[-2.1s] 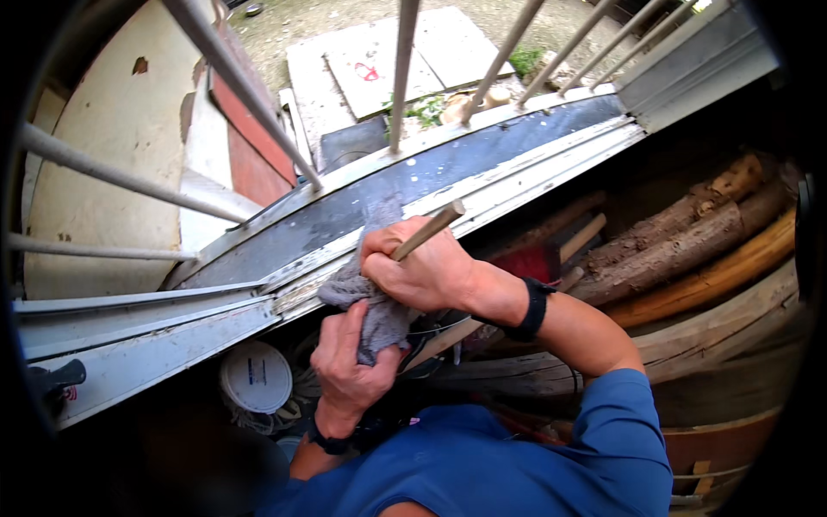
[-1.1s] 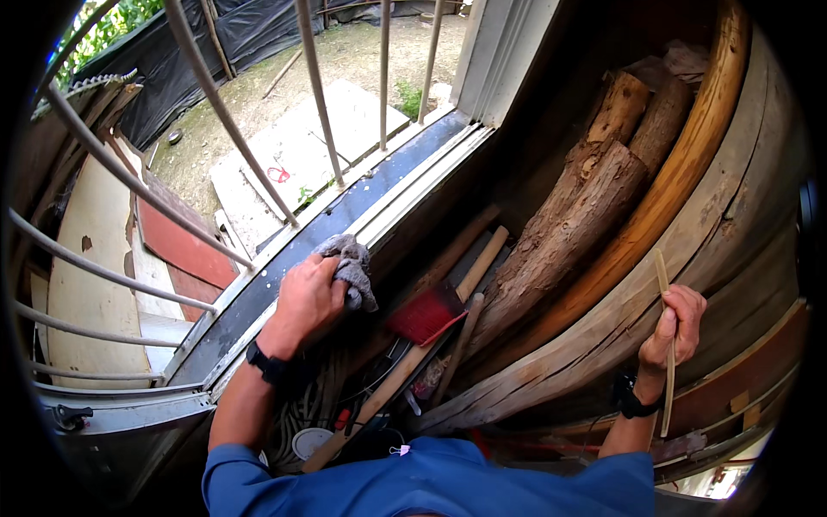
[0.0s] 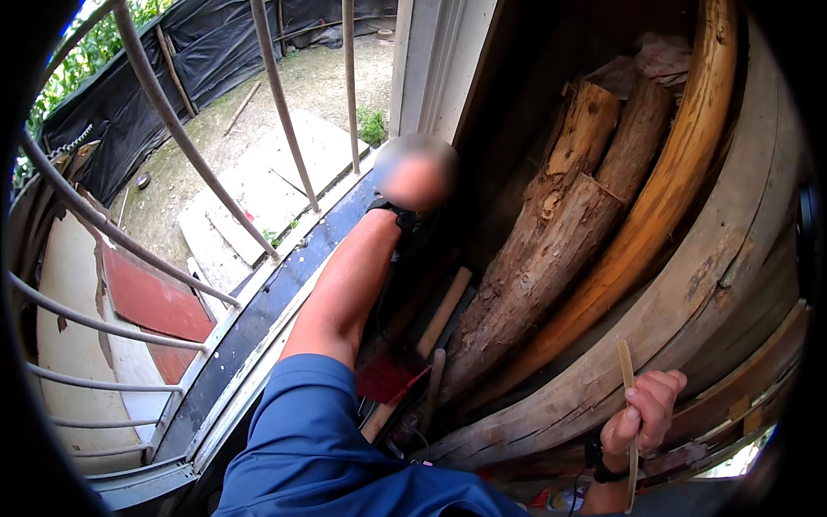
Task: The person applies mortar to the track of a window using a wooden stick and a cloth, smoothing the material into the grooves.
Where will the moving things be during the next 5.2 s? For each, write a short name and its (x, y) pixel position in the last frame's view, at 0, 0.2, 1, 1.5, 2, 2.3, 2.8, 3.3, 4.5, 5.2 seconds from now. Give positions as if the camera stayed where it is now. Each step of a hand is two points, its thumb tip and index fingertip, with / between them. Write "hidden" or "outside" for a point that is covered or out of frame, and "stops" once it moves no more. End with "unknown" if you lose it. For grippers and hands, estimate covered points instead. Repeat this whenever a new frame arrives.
grey cloth rag: (387, 230) (369, 248) (293, 327) (218, 443) (210, 470) (218, 469) (225, 473) (220, 478) (225, 482) (227, 463)
flat wooden stick: (633, 424) (632, 424) (633, 419) (630, 414) (625, 406) (327, 460) (234, 442) (212, 438) (230, 475) (254, 443)
left hand: (432, 177)/(426, 179) (407, 197)/(401, 199) (282, 359)/(280, 346) (219, 477)/(212, 472) (208, 491)/(194, 478) (225, 494)/(208, 483) (237, 497)/(218, 486) (239, 498)/(221, 488) (247, 498)/(231, 487) (248, 485)/(231, 473)
right hand: (631, 409)/(635, 392) (632, 403)/(633, 385) (633, 382)/(631, 369) (632, 377)/(627, 365) (626, 371)/(622, 351) (283, 441)/(276, 435) (207, 447)/(214, 443) (198, 454)/(203, 448) (201, 470)/(208, 465) (230, 443)/(225, 439)

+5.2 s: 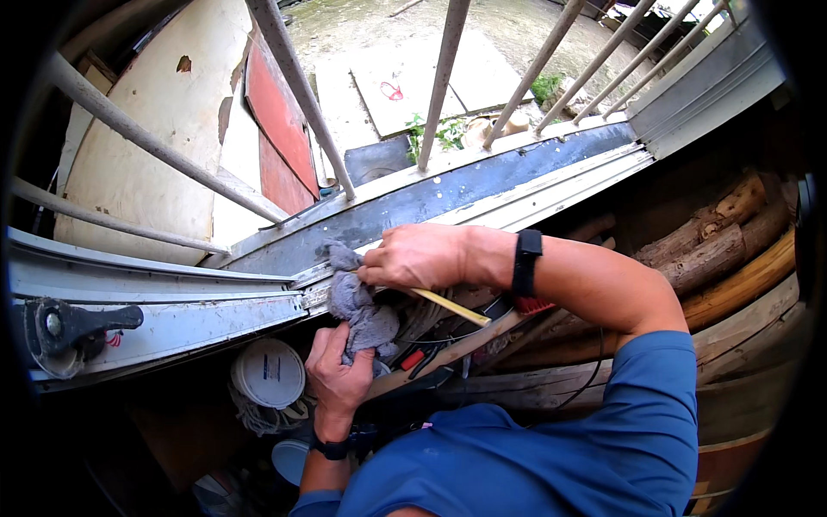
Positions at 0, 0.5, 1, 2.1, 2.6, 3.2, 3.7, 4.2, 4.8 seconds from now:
grey cloth rag: (359, 308) (496, 243) (582, 198) (583, 223) (395, 322) (361, 338) (389, 327) (365, 335) (447, 327)
flat wooden stick: (426, 293) (571, 248) (625, 218) (618, 219) (468, 301) (399, 297) (448, 276) (412, 293) (592, 234)
left hand: (366, 344)/(352, 321) (496, 290)/(489, 265) (579, 252)/(570, 232) (574, 279)/(571, 256) (414, 387)/(410, 354) (391, 379)/(381, 351) (402, 382)/(395, 354) (389, 376)/(379, 352) (425, 387)/(421, 359)
right hand: (390, 283)/(381, 276) (537, 235)/(512, 217) (605, 194)/(596, 184) (607, 194)/(603, 189) (408, 285)/(398, 278) (347, 302)/(344, 303) (393, 289)/(385, 287) (376, 294)/(378, 292) (538, 231)/(535, 247)

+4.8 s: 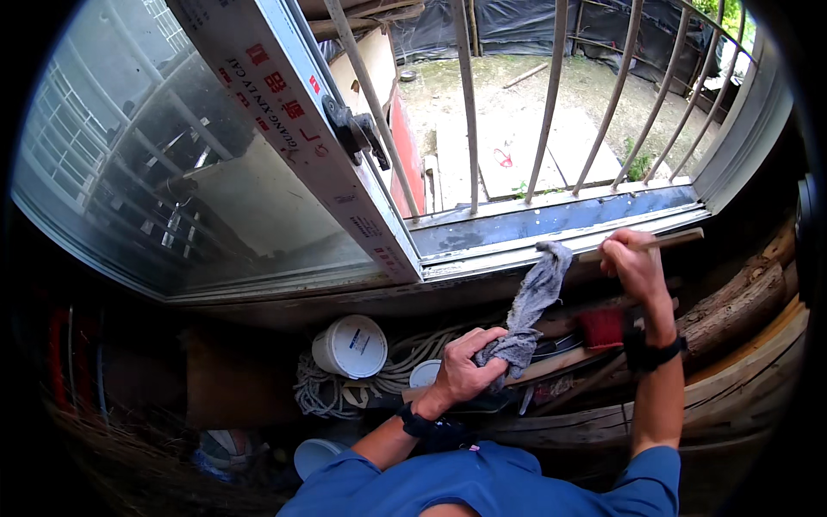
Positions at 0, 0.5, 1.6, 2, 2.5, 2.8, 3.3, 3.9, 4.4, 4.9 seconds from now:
grey cloth rag: (530, 308) (427, 290) (408, 269) (420, 317) (467, 302) (557, 278) (683, 224) (709, 232) (643, 198) (668, 177)
flat wooden stick: (642, 246) (514, 285) (429, 253) (449, 295) (525, 300) (573, 305) (695, 209) (731, 221) (675, 194) (685, 165)
left hand: (500, 359)/(504, 332) (429, 314)/(392, 269) (416, 338)/(398, 308) (436, 362)/(405, 320) (467, 321)/(446, 284) (543, 312)/(542, 280) (558, 250)/(546, 229) (556, 252)/(540, 232) (626, 194)/(611, 178) (650, 162)/(654, 132)
right hand: (603, 241)/(601, 256) (475, 279)/(434, 230) (424, 254)/(420, 246) (433, 296)/(423, 295) (514, 294)/(512, 279) (552, 294)/(556, 280) (686, 214)/(693, 219) (717, 212)/(716, 213) (664, 188)/(645, 179) (669, 185)/(656, 168)

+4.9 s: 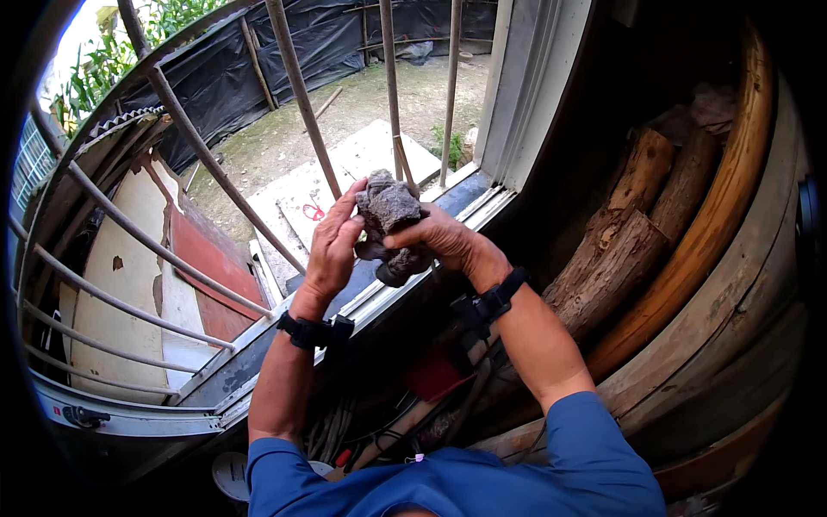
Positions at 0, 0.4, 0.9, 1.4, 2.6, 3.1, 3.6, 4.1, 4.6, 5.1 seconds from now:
grey cloth rag: (392, 222) (394, 208) (424, 176) (445, 166) (439, 168) (437, 170) (423, 179) (416, 197) (406, 193) (407, 202)
flat wooden stick: (412, 191) (381, 176) (410, 196) (431, 165) (443, 135) (444, 180) (417, 165) (410, 176) (428, 178) (425, 199)
left hand: (355, 223)/(354, 176) (383, 214)/(380, 164) (421, 184)/(404, 173) (447, 175)/(447, 184) (417, 163)/(431, 138) (412, 160)/(425, 137) (409, 190)/(405, 184) (416, 207)/(416, 200) (399, 205)/(394, 187) (380, 217)/(405, 191)
right hand: (386, 240)/(373, 219) (399, 234)/(401, 217) (428, 177)/(427, 157) (449, 159)/(447, 145) (425, 179)/(415, 162) (414, 199)/(410, 182) (426, 178)/(434, 172) (418, 176)/(423, 175) (412, 222)/(398, 200) (403, 231)/(390, 212)

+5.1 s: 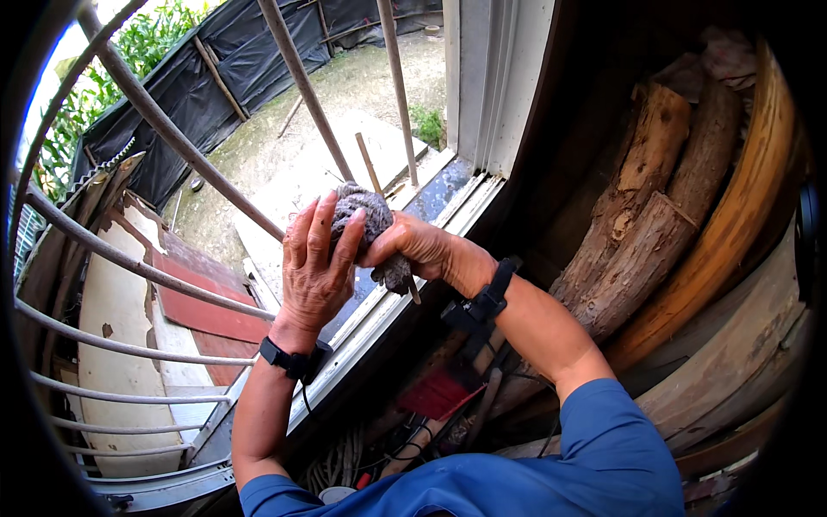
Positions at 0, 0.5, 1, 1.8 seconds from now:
grey cloth rag: (366, 226) (356, 226) (368, 209) (369, 240)
flat wooden stick: (388, 217) (341, 197) (372, 208) (374, 216)
left hand: (340, 247)/(359, 215) (333, 238)/(334, 212) (366, 232)/(364, 224) (372, 262)/(342, 216)
right hand: (366, 264)/(348, 241) (363, 255)/(365, 246) (366, 214)/(367, 195) (373, 239)/(354, 202)

